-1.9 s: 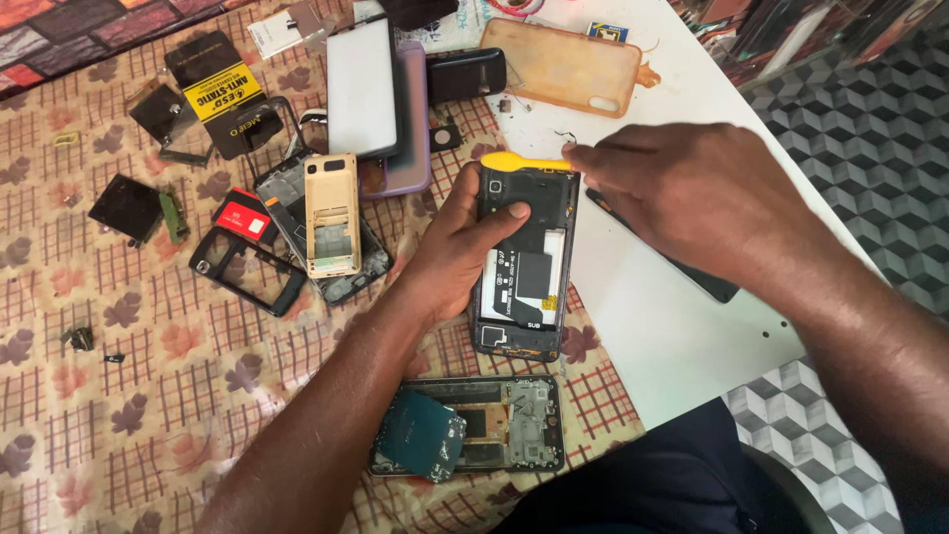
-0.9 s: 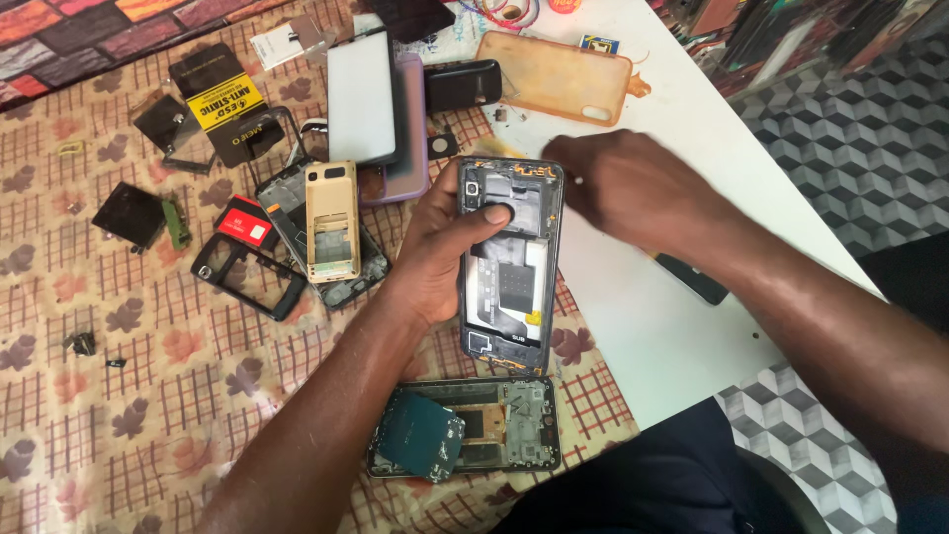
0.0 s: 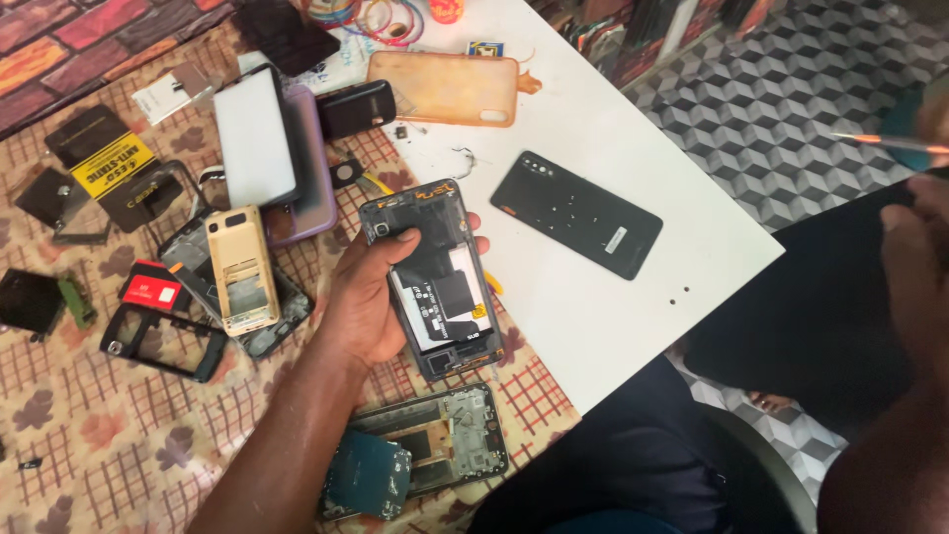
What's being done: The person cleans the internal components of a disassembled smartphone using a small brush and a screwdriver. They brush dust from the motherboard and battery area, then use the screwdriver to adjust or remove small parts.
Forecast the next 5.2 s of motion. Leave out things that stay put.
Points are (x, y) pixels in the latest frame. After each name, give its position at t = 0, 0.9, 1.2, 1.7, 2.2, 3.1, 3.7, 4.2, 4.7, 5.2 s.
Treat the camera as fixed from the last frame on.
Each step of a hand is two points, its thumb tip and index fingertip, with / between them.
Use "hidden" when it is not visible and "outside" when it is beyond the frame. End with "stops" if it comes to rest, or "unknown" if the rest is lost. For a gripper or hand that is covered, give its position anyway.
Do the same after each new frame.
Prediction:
smartphone body with motherboard and battery: (432, 280) (422, 291) (422, 293) (402, 286) (386, 296) (421, 274) (443, 277) (436, 261) (462, 243) (554, 233)
black phone midframe: (430, 276) (405, 293) (395, 299) (377, 289) (362, 300) (395, 283) (370, 290) (352, 287) (318, 283) (317, 291)
black and orange screwdriver: (897, 142) (552, 170) (549, 165) (538, 244) (506, 271) hidden hidden hidden hidden (482, 339)
left hand: (414, 237)/(442, 199) (392, 230)/(420, 198) (387, 226)/(417, 203) (346, 224)/(406, 196) (333, 228)/(383, 208) (465, 256)/(348, 166) (438, 249)/(354, 160) (398, 239)/(341, 162) (305, 234)/(342, 162) (324, 236)/(322, 179)
right hand: (889, 217)/(900, 208) (571, 191)/(572, 174) (563, 176)/(554, 146) (565, 256)/(551, 240) (520, 303)/(522, 278) (463, 328)/(426, 257) (480, 318)/(446, 235) (493, 301)/(452, 230) (512, 281)/(471, 211) (609, 285)/(558, 202)

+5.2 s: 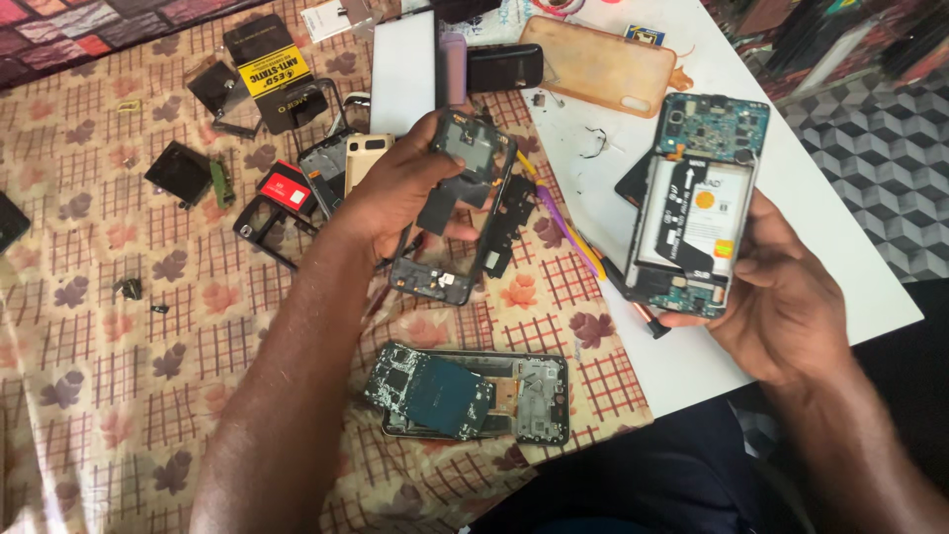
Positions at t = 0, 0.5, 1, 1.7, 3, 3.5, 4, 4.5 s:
smartphone body with motherboard and battery: (697, 205) (679, 217) (628, 223) (514, 171) (445, 168) (440, 161) (475, 179) (519, 217)
black phone midframe: (454, 206) (442, 245) (454, 260) (414, 230) stops
yellow and purple toothbrush: (552, 208) (552, 208) (552, 208) hidden (593, 157) (607, 169) (599, 129) (643, 142)
black and orange screwdriver: (623, 285) (623, 285) (623, 285) (623, 285) (623, 285) (602, 194) (589, 139) (612, 129)
left hand: (459, 163)/(465, 110) (441, 193)/(442, 148) (423, 222)/(437, 171) (459, 167)/(529, 128) (439, 180)/(495, 117) (421, 157)/(493, 112) (461, 174)/(530, 145) (512, 223)/(558, 171)
right hand: (747, 269)/(709, 175) (734, 279)/(696, 186) (679, 270)/(643, 191) (574, 228)/(533, 145) (601, 195)/(610, 164) (617, 194)/(622, 172) (620, 154)/(602, 119) (643, 164)/(642, 142)

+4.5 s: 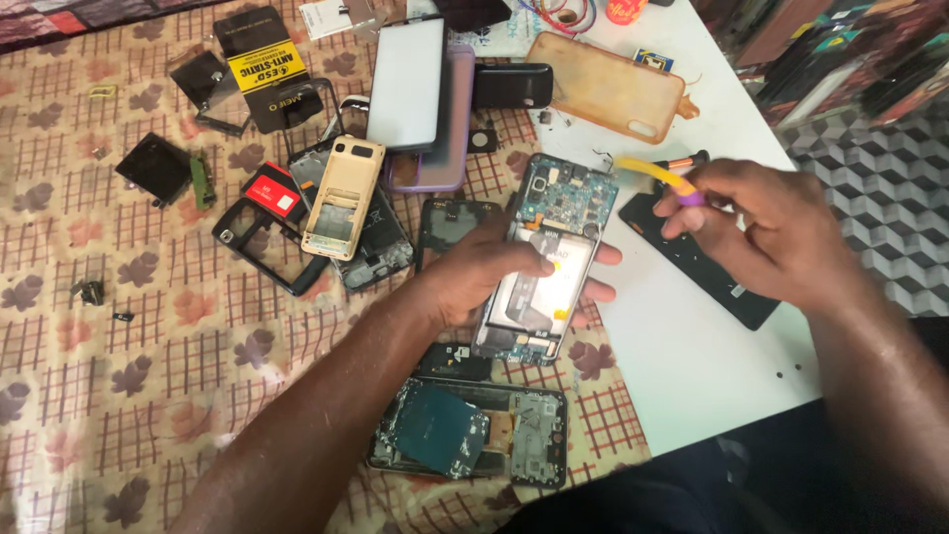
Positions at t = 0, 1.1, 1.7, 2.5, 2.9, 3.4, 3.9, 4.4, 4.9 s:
yellow and purple toothbrush: (682, 188) (716, 265) (558, 226) (630, 477) (625, 325) (559, 230) (547, 214) (539, 212) (571, 242)
left hand: (542, 267)/(589, 211) (557, 233)/(590, 204) (508, 199)/(580, 224) (505, 192)/(586, 204) (507, 198)/(600, 234) (503, 198)/(579, 228) (509, 202)/(576, 225) (508, 204)/(577, 225) (505, 199)/(591, 241)
right hand: (683, 212)/(682, 189) (643, 237)/(663, 181) (550, 261)/(570, 223) (602, 458)/(607, 428) (582, 321)/(583, 294) (531, 243)/(544, 216) (530, 240)/(538, 211) (534, 244)/(550, 214) (548, 255)/(549, 227)

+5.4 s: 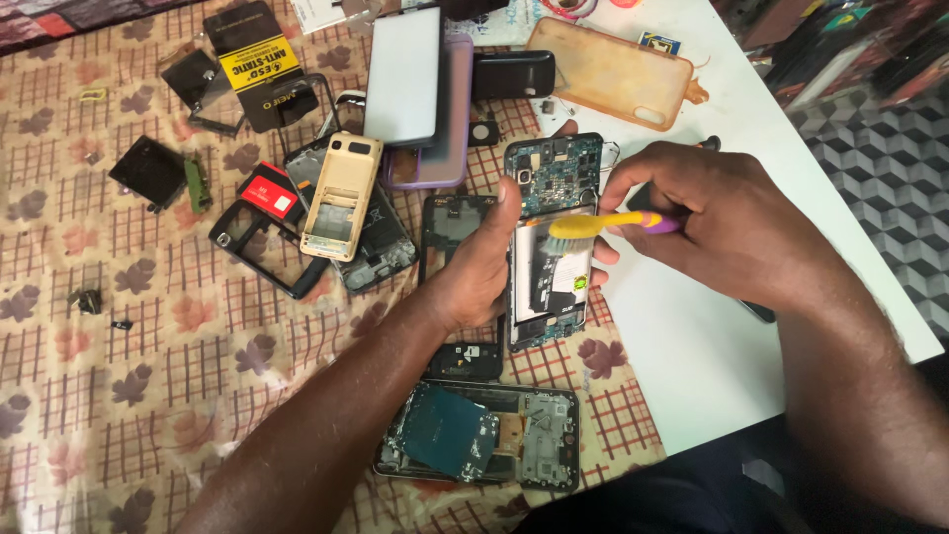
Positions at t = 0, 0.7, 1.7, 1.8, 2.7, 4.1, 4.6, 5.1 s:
yellow and purple toothbrush: (641, 220) (593, 271) (622, 200) (643, 190) (641, 177) (644, 153) (645, 145) (697, 135)
left hand: (498, 182)/(603, 221) (518, 191)/(589, 255) (480, 197)/(602, 172) (482, 197)/(602, 169) (478, 198)/(585, 153) (482, 199)/(598, 189) (489, 202)/(603, 208) (475, 200)/(595, 192)
right hand: (618, 239)/(614, 195) (558, 262)/(553, 235) (648, 211)/(646, 176) (649, 212)/(646, 180) (645, 203)/(640, 170) (652, 172)/(649, 143) (638, 160)/(634, 131) (698, 154)/(704, 127)

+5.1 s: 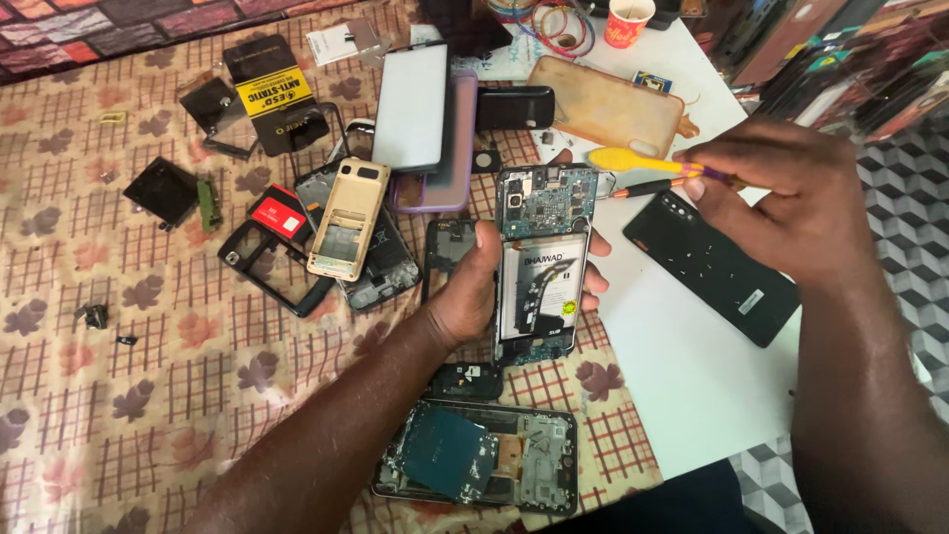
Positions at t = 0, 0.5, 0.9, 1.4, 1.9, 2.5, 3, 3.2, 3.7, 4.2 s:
yellow and purple toothbrush: (687, 169) (651, 188) (649, 190) (658, 209) (644, 202) (620, 225) (620, 222) (609, 223) (635, 193) (672, 172)
left hand: (475, 228)/(590, 220) (472, 222)/(592, 229) (465, 217)/(595, 236) (465, 222)/(588, 226) (467, 217)/(589, 210) (478, 232)/(590, 223) (482, 237)/(584, 201) (484, 234)/(590, 198) (484, 237)/(579, 189) (547, 277)/(591, 220)
right hand: (687, 187)/(693, 162) (673, 196)/(667, 171) (667, 193)/(664, 175) (671, 212)/(669, 184) (653, 223)/(647, 195) (646, 219)/(643, 192) (637, 228)/(634, 199) (627, 227)/(628, 194) (632, 221)/(629, 192) (674, 186)/(679, 156)

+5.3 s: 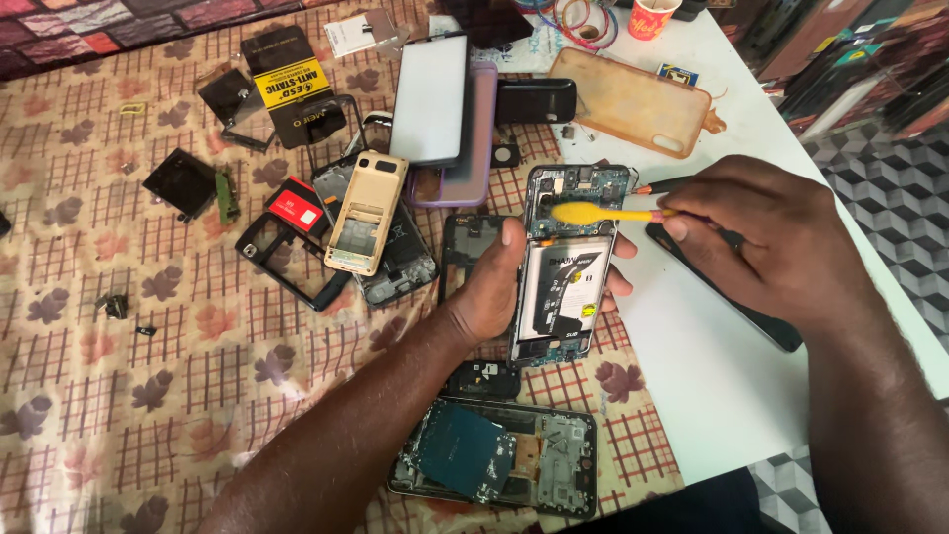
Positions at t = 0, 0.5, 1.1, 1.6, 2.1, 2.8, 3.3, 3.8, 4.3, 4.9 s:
yellow and purple toothbrush: (652, 217) (673, 220) (633, 232) (630, 232) (637, 225) (648, 206) (665, 190) (665, 186) (649, 192) (707, 179)
right hand: (666, 230)/(669, 208) (689, 232)/(692, 202) (656, 242)/(661, 212) (651, 248)/(655, 217) (660, 237)/(664, 209) (661, 216)/(666, 195) (683, 203)/(692, 186) (672, 200)/(680, 179) (661, 211)/(663, 186) (712, 193)/(715, 177)

